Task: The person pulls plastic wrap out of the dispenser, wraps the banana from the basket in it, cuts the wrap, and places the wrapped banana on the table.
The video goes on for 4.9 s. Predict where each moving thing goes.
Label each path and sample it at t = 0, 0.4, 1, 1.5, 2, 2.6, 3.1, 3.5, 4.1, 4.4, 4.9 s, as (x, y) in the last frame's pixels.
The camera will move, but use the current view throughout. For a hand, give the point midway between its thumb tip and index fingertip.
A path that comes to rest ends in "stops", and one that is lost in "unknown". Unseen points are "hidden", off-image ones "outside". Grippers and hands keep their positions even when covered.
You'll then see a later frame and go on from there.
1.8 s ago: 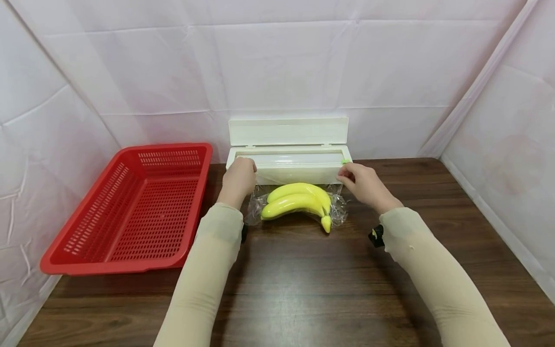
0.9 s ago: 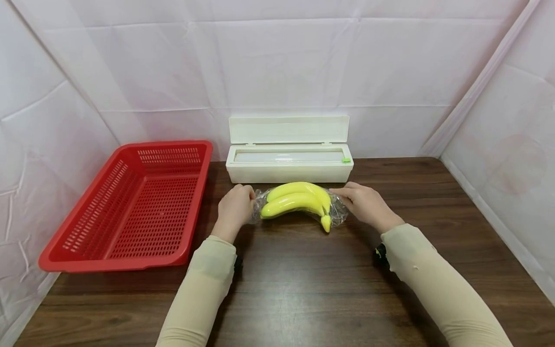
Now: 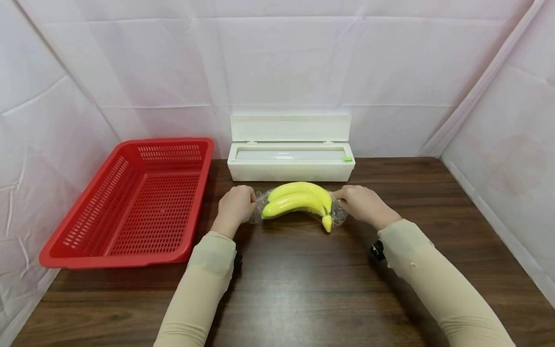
yellow banana bunch: (299, 197) (299, 197) (299, 197) (300, 196) (300, 197) (298, 204) (293, 206) (291, 201) (288, 194) stops
clear plastic wrap sheet: (298, 200) (299, 200) (299, 199) (299, 198) (299, 199) (295, 205) (291, 206) (288, 201) (287, 194) stops
left hand: (258, 203) (260, 200) (276, 189) (292, 198) (292, 198) (298, 201) (303, 210) (301, 205) (296, 196) stops
right hand: (333, 197) (334, 190) (324, 189) (315, 197) (313, 197) (310, 198) (309, 195) (314, 184) (330, 174) (326, 191) (326, 190)

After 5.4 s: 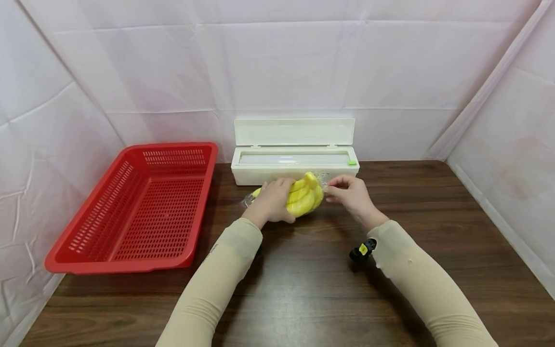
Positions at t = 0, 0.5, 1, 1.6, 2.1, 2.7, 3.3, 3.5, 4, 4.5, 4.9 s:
right hand: (327, 187) (327, 184) (327, 182) (327, 186) (325, 192) (325, 187) (324, 189) (322, 191) (320, 190) (320, 187) (318, 176)

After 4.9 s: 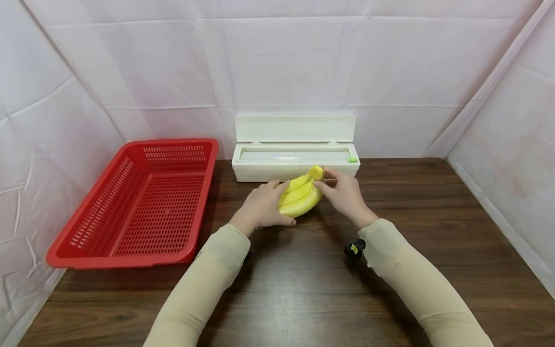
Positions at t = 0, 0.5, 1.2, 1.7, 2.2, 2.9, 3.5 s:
left hand: (295, 199) (290, 211) (286, 228) (289, 220) (290, 218) (296, 215) unknown
right hand: (318, 173) (315, 170) (305, 167) (303, 167) (309, 190) (300, 217) unknown

